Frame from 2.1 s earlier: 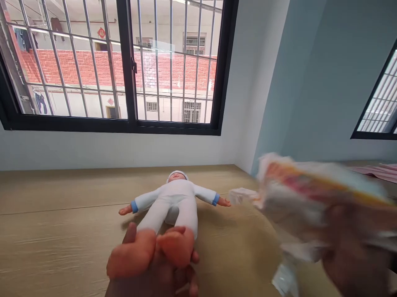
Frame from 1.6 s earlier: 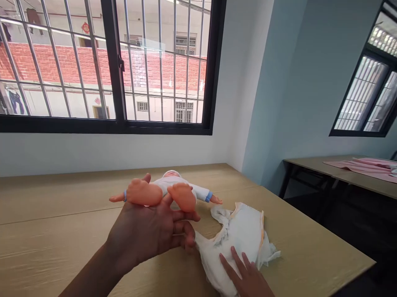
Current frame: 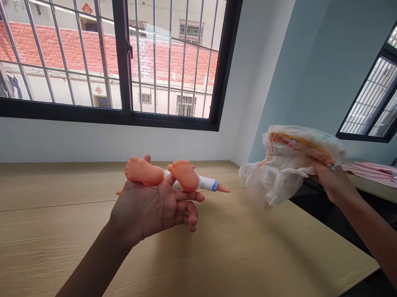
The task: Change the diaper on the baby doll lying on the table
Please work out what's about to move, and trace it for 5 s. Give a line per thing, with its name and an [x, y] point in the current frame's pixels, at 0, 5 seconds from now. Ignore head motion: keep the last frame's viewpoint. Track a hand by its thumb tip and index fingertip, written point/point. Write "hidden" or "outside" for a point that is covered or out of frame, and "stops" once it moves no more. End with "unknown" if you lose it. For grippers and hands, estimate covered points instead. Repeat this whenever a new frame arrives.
baby doll in white outfit: [171, 177] [179, 189]
white diaper with colorful waistband: [292, 161] [178, 203]
left hand: [157, 158]/[193, 175] [168, 189]/[163, 199]
right hand: [307, 159]/[293, 158] [193, 190]/[197, 196]

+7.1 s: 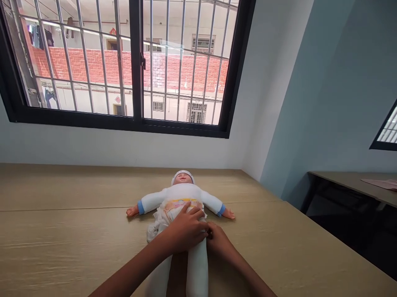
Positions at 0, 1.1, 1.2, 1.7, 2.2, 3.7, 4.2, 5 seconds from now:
left hand: [206, 235]/[207, 237] [207, 230]/[212, 216] [205, 220]/[209, 212] [202, 211]/[209, 205] [199, 210]/[208, 204] [202, 238]/[211, 221] [210, 292]/[220, 269] [217, 263]/[220, 231]
right hand: [204, 237]/[200, 237] [199, 230]/[203, 230] [199, 231]/[203, 231] [193, 249]/[194, 238] [196, 255]/[202, 243] [213, 224]/[217, 225] [215, 217]/[223, 219] [218, 217]/[220, 211]

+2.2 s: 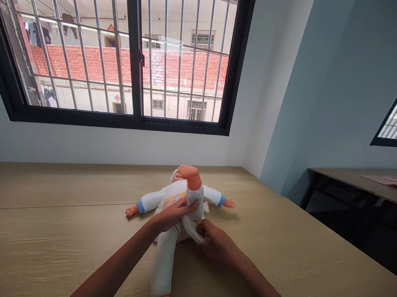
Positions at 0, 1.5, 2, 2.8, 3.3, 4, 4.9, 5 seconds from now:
white diaper with colorful waistband: [173, 205] [176, 204] [180, 211] stops
left hand: [199, 205]/[208, 200] [203, 231]/[211, 215] [210, 282]/[220, 262] [217, 256]/[220, 226] [219, 249]/[213, 237] [220, 256]/[212, 239] [217, 251]/[216, 222] [216, 250]/[215, 223]
right hand: [197, 249]/[202, 237] [213, 219]/[217, 220] [215, 212]/[223, 214] [218, 212]/[220, 207] [220, 210]/[226, 208] [202, 204]/[198, 197] [203, 205]/[199, 203] [202, 205]/[199, 202]

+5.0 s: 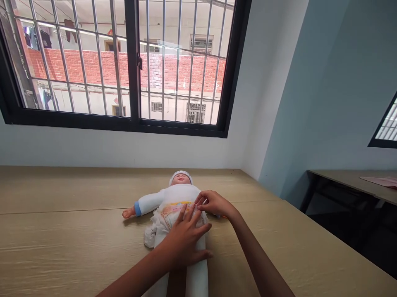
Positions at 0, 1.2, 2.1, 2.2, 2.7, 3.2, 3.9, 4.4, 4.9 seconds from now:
white diaper with colorful waistband: [175, 215] hidden [186, 217] [186, 218] [186, 218] [177, 227] [181, 225] [181, 224] [181, 228]
right hand: [199, 210]/[196, 207] [201, 189]/[201, 193] [149, 231]/[155, 224] [150, 229]/[156, 221] [148, 230]/[148, 221] [172, 211]/[170, 207] [187, 205]/[186, 195] [193, 209]/[190, 204] [190, 217]/[194, 215]

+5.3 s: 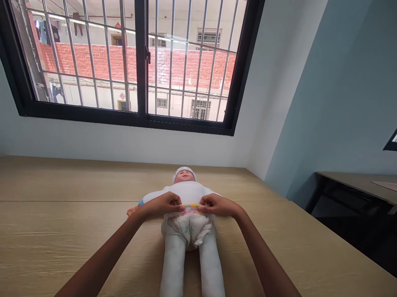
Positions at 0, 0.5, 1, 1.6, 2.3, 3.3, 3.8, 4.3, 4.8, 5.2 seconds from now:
left hand: [187, 209]/[178, 213] [188, 201]/[180, 202] [193, 208]/[190, 204] [179, 207]/[177, 206] [183, 214]/[179, 207] [178, 206]/[177, 207] [183, 207]/[181, 204] [182, 209]/[180, 205] [180, 209]/[176, 207] [181, 210]/[177, 208]
right hand: [198, 211]/[203, 212] [196, 203]/[199, 207] [190, 206]/[188, 202] [201, 205]/[198, 200] [202, 209]/[202, 203] [207, 208]/[201, 201] [206, 208]/[200, 200] [197, 209]/[193, 200] [205, 207]/[201, 201] [202, 212]/[201, 206]

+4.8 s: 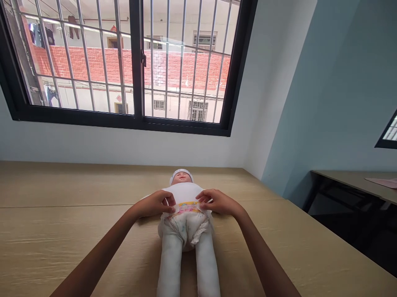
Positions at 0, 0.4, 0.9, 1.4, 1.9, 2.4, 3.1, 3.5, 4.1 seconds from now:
right hand: [202, 208]/[197, 202] [199, 213]/[198, 207] [201, 208]/[202, 204] [201, 217]/[201, 209] [201, 216]/[199, 209] [199, 215]/[198, 207] [199, 211]/[200, 203] [198, 215]/[198, 212] [197, 216]/[200, 214]

